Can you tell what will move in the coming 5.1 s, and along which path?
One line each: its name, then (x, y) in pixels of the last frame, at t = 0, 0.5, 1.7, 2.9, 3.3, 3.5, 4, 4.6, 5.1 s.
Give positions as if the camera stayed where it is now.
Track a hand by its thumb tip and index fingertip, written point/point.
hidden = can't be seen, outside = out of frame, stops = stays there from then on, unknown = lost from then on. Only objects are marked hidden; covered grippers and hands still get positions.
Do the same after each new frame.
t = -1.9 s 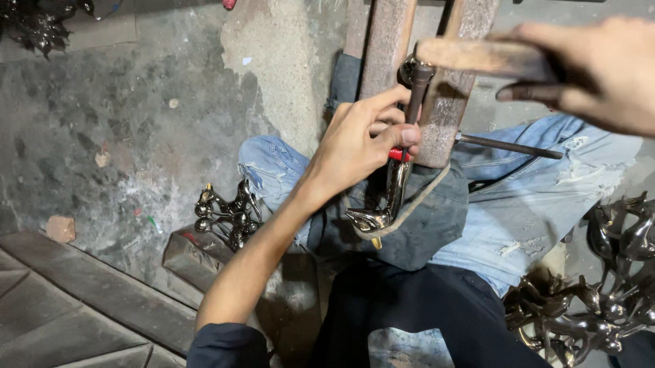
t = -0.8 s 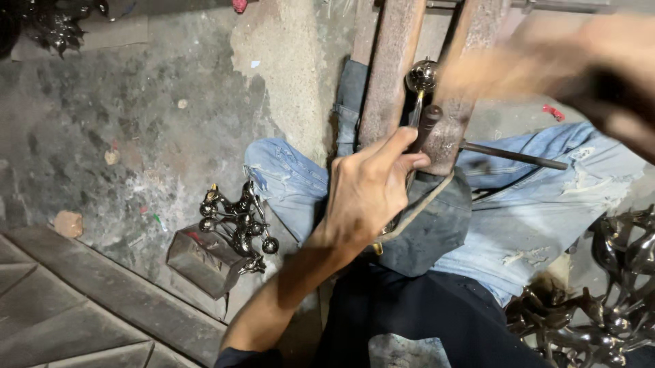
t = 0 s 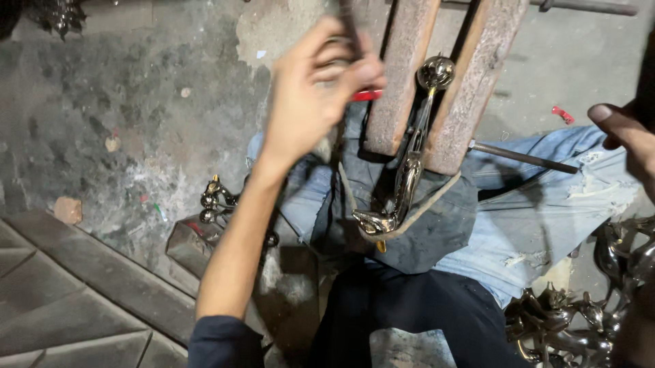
dark steel punch with red band: (351, 36) (413, 119) (408, 148) (448, 128) (461, 128) (463, 131) (474, 139) (411, 138) (413, 162)
wooden striking stick: (647, 82) (614, 83) (501, 39) (577, 132) (605, 137) (604, 133) (558, 143) (621, 144) (608, 86)
left hand: (383, 72)/(377, 54) (420, 145)/(421, 129) (402, 164)/(402, 150) (437, 149)/(454, 122) (443, 149)/(462, 120) (445, 154)/(463, 126) (450, 163)/(477, 133) (421, 156)/(427, 131) (411, 173)/(415, 149)
right hand: (582, 113)/(587, 130) (563, 127)/(577, 128) (480, 68)/(504, 30) (537, 160)/(569, 122) (547, 137)/(579, 100) (549, 126)/(570, 110) (546, 162)/(565, 147) (567, 158)/(599, 139) (553, 129)/(583, 94)

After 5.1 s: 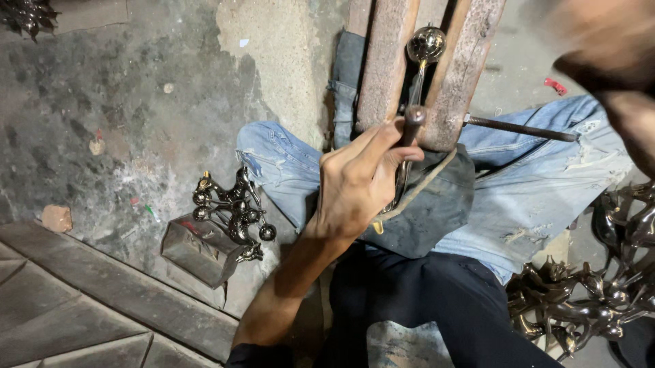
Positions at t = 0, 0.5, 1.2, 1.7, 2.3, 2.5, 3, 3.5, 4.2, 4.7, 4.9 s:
dark steel punch with red band: (409, 133) (434, 122) (468, 124) (454, 101) (400, 121) (402, 117) (389, 131) (375, 146) (355, 168) (406, 141) (412, 137)
wooden striking stick: (609, 41) (616, 49) (609, 87) (593, 150) (644, 92) (624, 58) (461, 58) (436, 97) (577, 22) (569, 57) (571, 55)
left hand: (408, 145)/(411, 117) (416, 143)/(430, 113) (439, 141)/(466, 120) (449, 125)/(466, 103) (400, 133)/(402, 125) (396, 131)/(403, 121) (385, 142)/(391, 126) (395, 158)/(388, 157) (373, 164)/(371, 154) (401, 151)/(411, 117) (404, 152)/(411, 123)
right hand: (553, 92)/(583, 53) (544, 98)/(566, 57) (558, 134)/(565, 89) (564, 169)/(586, 137) (595, 98)/(608, 76) (562, 66)/(564, 38) (489, 28)/outside (464, 37)/(435, 5) (543, 76)/(507, 33) (568, 80)/(573, 31) (573, 72)/(576, 40)

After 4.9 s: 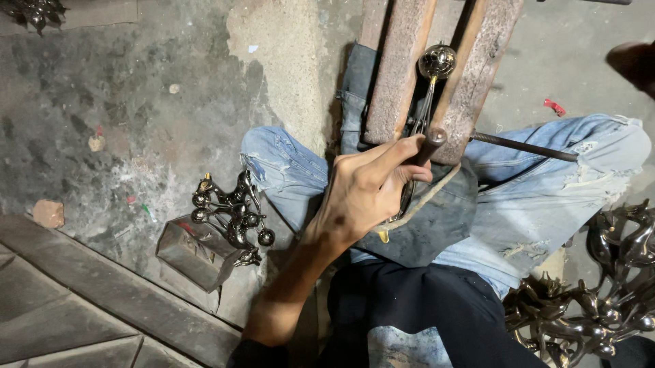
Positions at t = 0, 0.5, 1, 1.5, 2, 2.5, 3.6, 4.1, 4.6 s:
dark steel punch with red band: (426, 151) (439, 156) (428, 152) (367, 122) (391, 123) (430, 159) (481, 165) (488, 161) (447, 117)
wooden striking stick: (580, 79) (582, 74) (532, 130) (426, 142) (442, 140) (610, 185) (638, 162) (634, 151) (641, 197)
left hand: (417, 165)/(426, 137) (420, 169)/(433, 145) (408, 160)/(417, 145) (368, 137)/(366, 113) (398, 138)/(397, 110) (430, 167)/(444, 145) (437, 165)/(488, 154) (446, 164)/(495, 152) (448, 153)/(462, 129)
right hand: (581, 95)/(584, 66) (578, 91)/(583, 89) (568, 137)/(546, 89) (415, 196)/(433, 143) (430, 191)/(442, 151) (592, 167)/(622, 161) (595, 167)/(596, 171) (568, 184)/(610, 151) (587, 188)/(622, 171)

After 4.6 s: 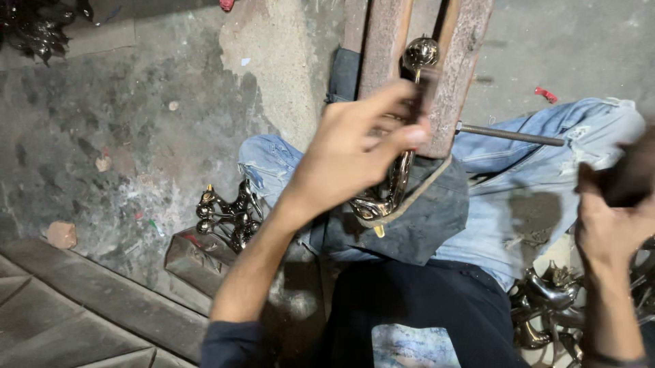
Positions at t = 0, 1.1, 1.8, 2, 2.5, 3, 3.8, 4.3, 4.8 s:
dark steel punch with red band: (420, 107) (394, 152) (389, 168) (402, 172) (432, 160) (450, 157) (460, 168) (383, 149) (394, 154)
wooden striking stick: (629, 174) (501, 35) (580, 46) (491, 95) (549, 88) (527, 131) (561, 159) (598, 187) (548, 72)
left hand: (424, 141)/(436, 118) (391, 161)/(393, 145) (391, 172)/(389, 159) (396, 176)/(399, 163) (404, 174)/(421, 152) (419, 174)/(438, 153) (416, 176)/(465, 157) (393, 159)/(401, 138) (386, 166)/(399, 144)
right hand: (575, 169)/(608, 149) (521, 77)/(509, 55) (526, 99)/(503, 64) (539, 107)/(514, 69) (558, 127)/(535, 79) (539, 144)/(534, 117) (549, 181)/(562, 150) (594, 163)/(608, 156) (551, 113)/(560, 112)

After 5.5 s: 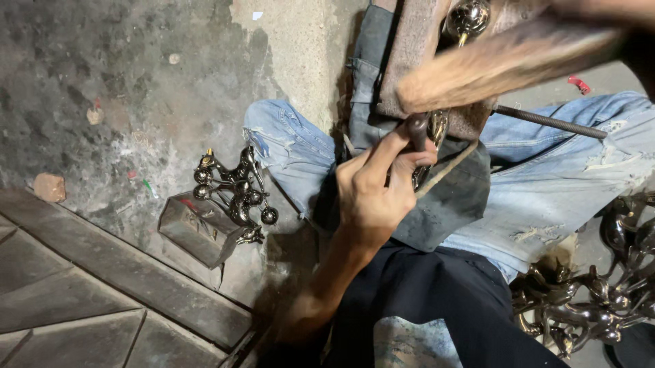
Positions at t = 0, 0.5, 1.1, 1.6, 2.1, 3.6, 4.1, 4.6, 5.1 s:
dark steel punch with red band: (418, 138) (419, 149) (444, 160) (483, 151) (510, 157) (440, 130) (429, 141) (415, 152) (420, 158)
wooden striking stick: (512, 63) (520, 62) (642, 75) outside (606, 132) (616, 65) (527, 85) (524, 79) (534, 114)
left hand: (421, 145)/(419, 135) (417, 158)/(423, 156) (429, 160)/(441, 146) (442, 161)/(468, 141) (444, 163)/(495, 144) (424, 146)/(443, 123) (413, 145)/(422, 131) (409, 160)/(407, 157) (400, 166)/(413, 155)
right hand: (539, 62)/(552, 45) (538, 70)/(549, 47) (553, 92)/(564, 60) (601, 111)/(626, 74) (581, 143)/(612, 99) (626, 84)/(609, 91) (569, 35)/(565, 35) (557, 37)/(559, 29) (566, 55)/(576, 39)

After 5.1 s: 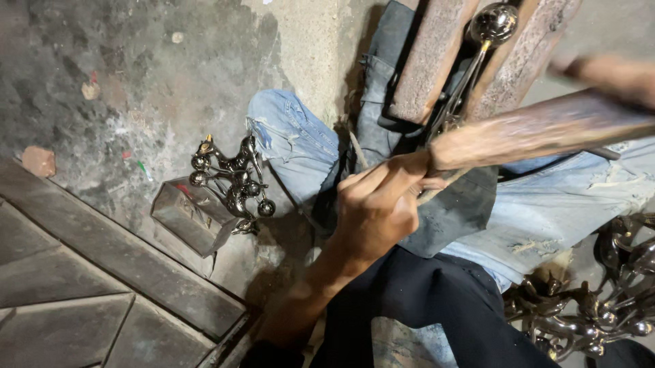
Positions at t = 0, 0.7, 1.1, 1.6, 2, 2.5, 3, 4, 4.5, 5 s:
dark steel punch with red band: (433, 169) (488, 166) (502, 190) (442, 150) (437, 147) (434, 150) (440, 143) (417, 159) (415, 153) (415, 159)
wooden striking stick: (548, 129) (594, 147) (634, 188) (653, 169) (597, 100) (534, 99) (640, 17) (513, 90) (565, 58) outside
left hand: (410, 175)/(426, 165) (448, 171)/(472, 157) (440, 182)/(510, 174) (433, 161)/(453, 149) (420, 158)/(441, 137) (415, 156)/(433, 138) (416, 154)/(441, 134) (411, 165)/(420, 167) (409, 156)/(418, 156) (403, 158)/(419, 159)
right hand: (588, 72)/(600, 55) (639, 136)/outside (585, 200)/(617, 174) (582, 181)/(645, 148) (568, 134)/(609, 86) (549, 85)/(582, 22) (553, 85)/(580, 13) (557, 83)/(558, 4) (582, 81)/(571, 7) (560, 81)/(577, 5)

